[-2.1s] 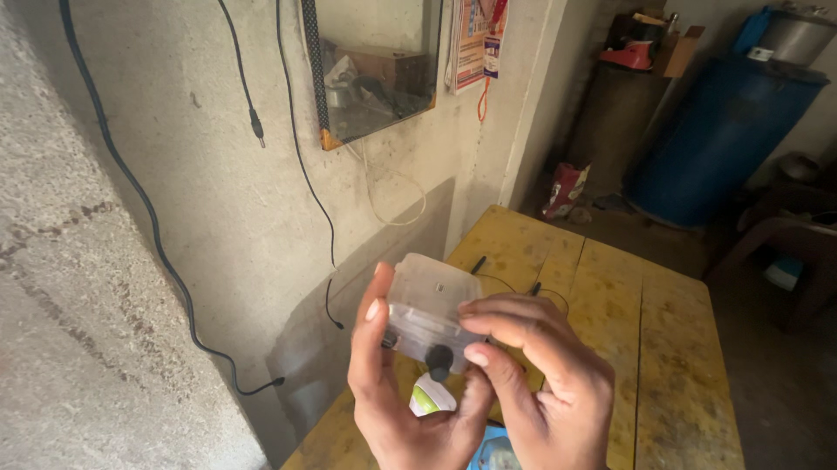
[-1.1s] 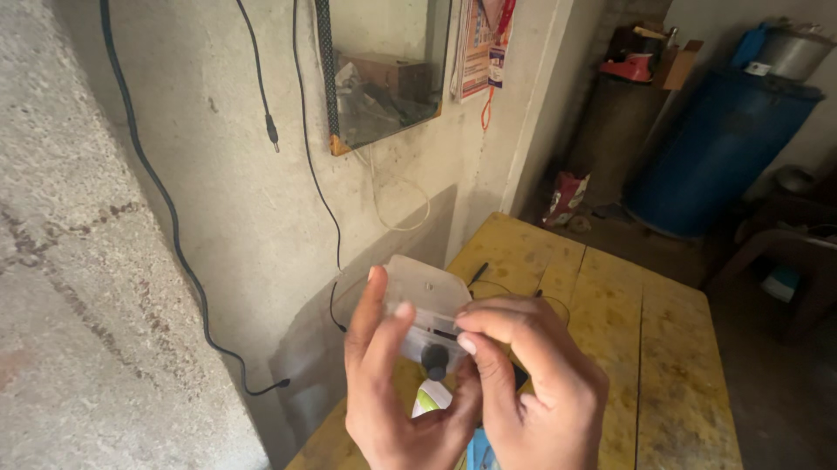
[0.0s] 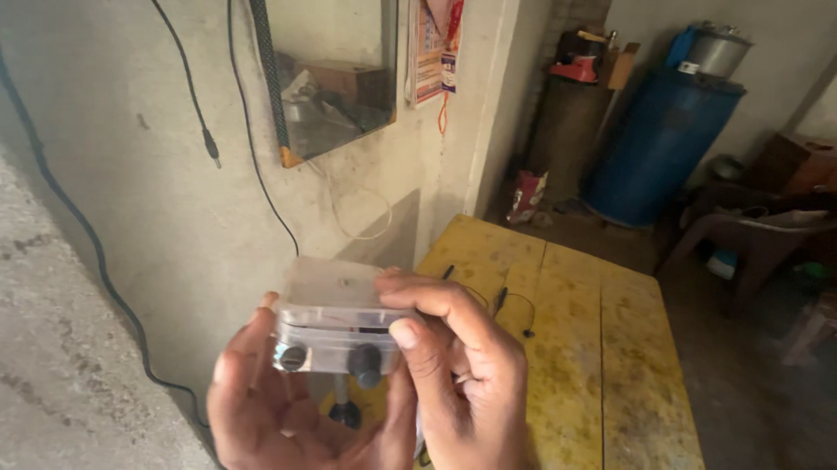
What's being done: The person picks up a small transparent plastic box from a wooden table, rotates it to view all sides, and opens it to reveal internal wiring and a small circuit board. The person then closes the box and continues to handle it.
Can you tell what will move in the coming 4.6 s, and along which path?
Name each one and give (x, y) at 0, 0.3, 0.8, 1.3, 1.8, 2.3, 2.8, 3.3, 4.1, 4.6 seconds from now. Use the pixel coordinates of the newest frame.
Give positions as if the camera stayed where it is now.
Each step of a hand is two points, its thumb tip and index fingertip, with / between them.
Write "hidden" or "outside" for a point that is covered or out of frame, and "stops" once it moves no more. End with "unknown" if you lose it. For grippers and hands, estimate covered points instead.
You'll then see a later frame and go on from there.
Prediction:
transparent plastic box with knob and wiring: (343, 317) (338, 318) (354, 322) (350, 313) (331, 308) (319, 278) (321, 224) (342, 225) (294, 182) (314, 192)
left hand: (411, 355)/(272, 312) (400, 360)/(273, 339) (405, 362)/(322, 326) (409, 349)/(311, 317) (394, 348)/(293, 321) (396, 338)/(217, 299) (390, 303)/(221, 199) (308, 294)/(260, 219) (279, 231)/(241, 158) (295, 255)/(249, 188)
right hand: (403, 323)/(388, 302) (399, 329)/(386, 312) (410, 330)/(404, 315) (400, 323)/(397, 307) (375, 313)/(375, 300) (393, 289)/(382, 266) (400, 240)/(397, 219) (428, 232)/(420, 217) (372, 206)/(368, 200) (381, 237)/(369, 218)

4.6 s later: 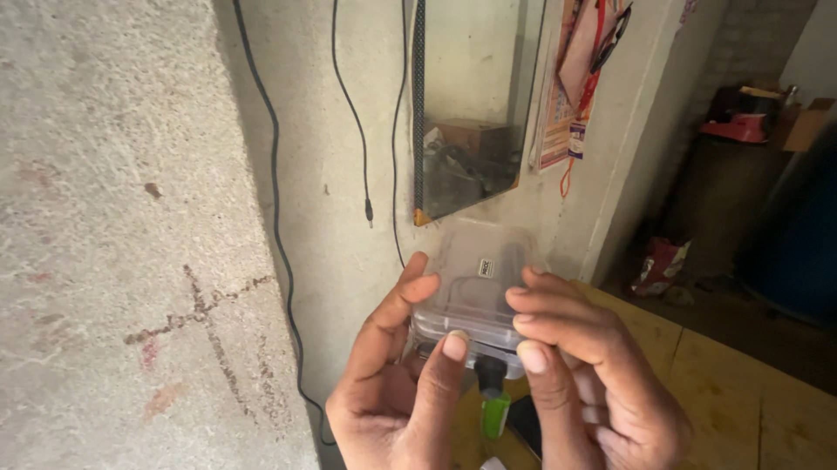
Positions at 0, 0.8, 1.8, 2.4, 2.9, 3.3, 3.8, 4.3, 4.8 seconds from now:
transparent plastic box with knob and wiring: (476, 295) (467, 325) (452, 352) (485, 369) (478, 357) (455, 347) (464, 347) (485, 335) (496, 325)
left hand: (455, 343)/(427, 283) (463, 385)/(421, 316) (402, 413)/(384, 339) (392, 413)/(400, 332) (431, 432)/(361, 303) (402, 390)/(353, 304) (404, 385)/(358, 320) (485, 398)/(478, 354) (467, 398)/(485, 342)
right hand: (529, 343)/(519, 324) (502, 367)/(501, 356) (497, 423)/(501, 376) (548, 389)/(565, 263) (533, 377)/(565, 315) (547, 401)/(565, 300) (540, 399)/(552, 279) (481, 387)/(558, 286) (469, 378)/(559, 277)

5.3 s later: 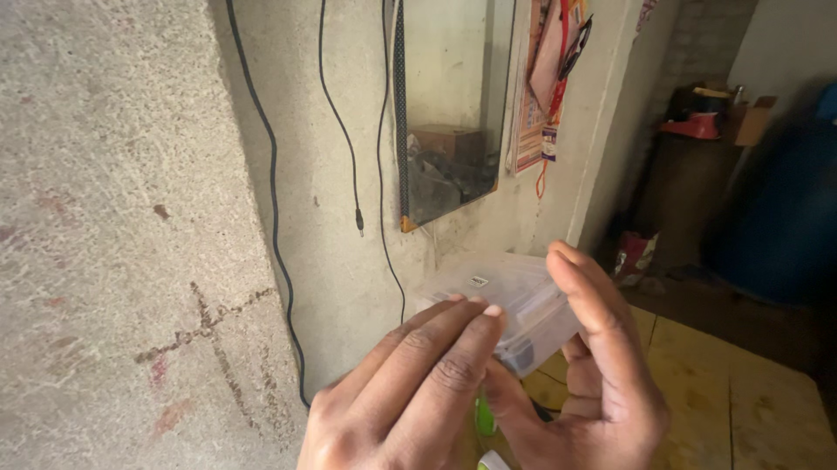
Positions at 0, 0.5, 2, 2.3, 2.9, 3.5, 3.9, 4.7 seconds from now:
transparent plastic box with knob and wiring: (497, 308) (511, 311) (485, 334) (483, 343) (477, 366) (456, 361) stops
left hand: (473, 377)/(489, 314) (492, 370)/(509, 307) (428, 374)/(386, 300) (422, 382)/(385, 295) (385, 357)/(399, 329) (374, 349)/(401, 321) (378, 354)/(401, 324) (364, 357)/(409, 328)
right hand: (474, 360)/(548, 264) (482, 358)/(563, 268) (567, 367)/(553, 285) (574, 365)/(539, 282) (574, 359)/(536, 274) (521, 368)/(479, 361) (476, 378)/(468, 367) (464, 449)/(474, 379)

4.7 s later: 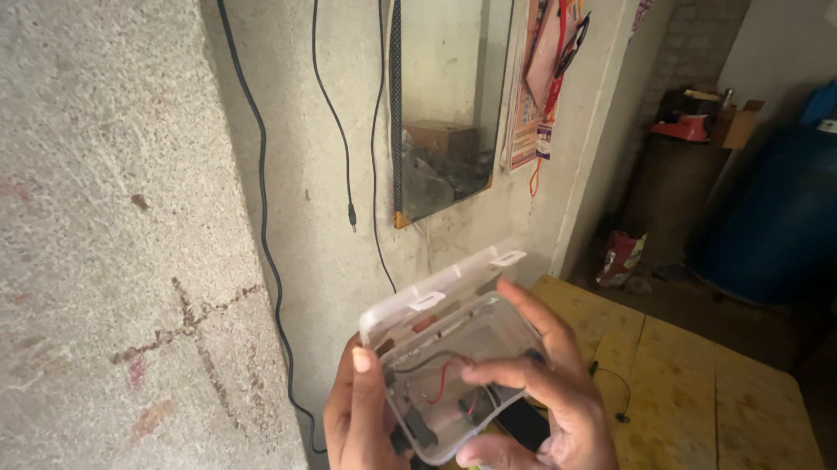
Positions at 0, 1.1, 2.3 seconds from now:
transparent plastic box with knob and wiring: (450, 358) (472, 336) (503, 342)
left hand: (356, 356)/(403, 325) (427, 376)/(414, 326) (441, 384)/(421, 331)
right hand: (459, 452)/(470, 380) (464, 407)/(514, 340) (539, 388)/(565, 349)

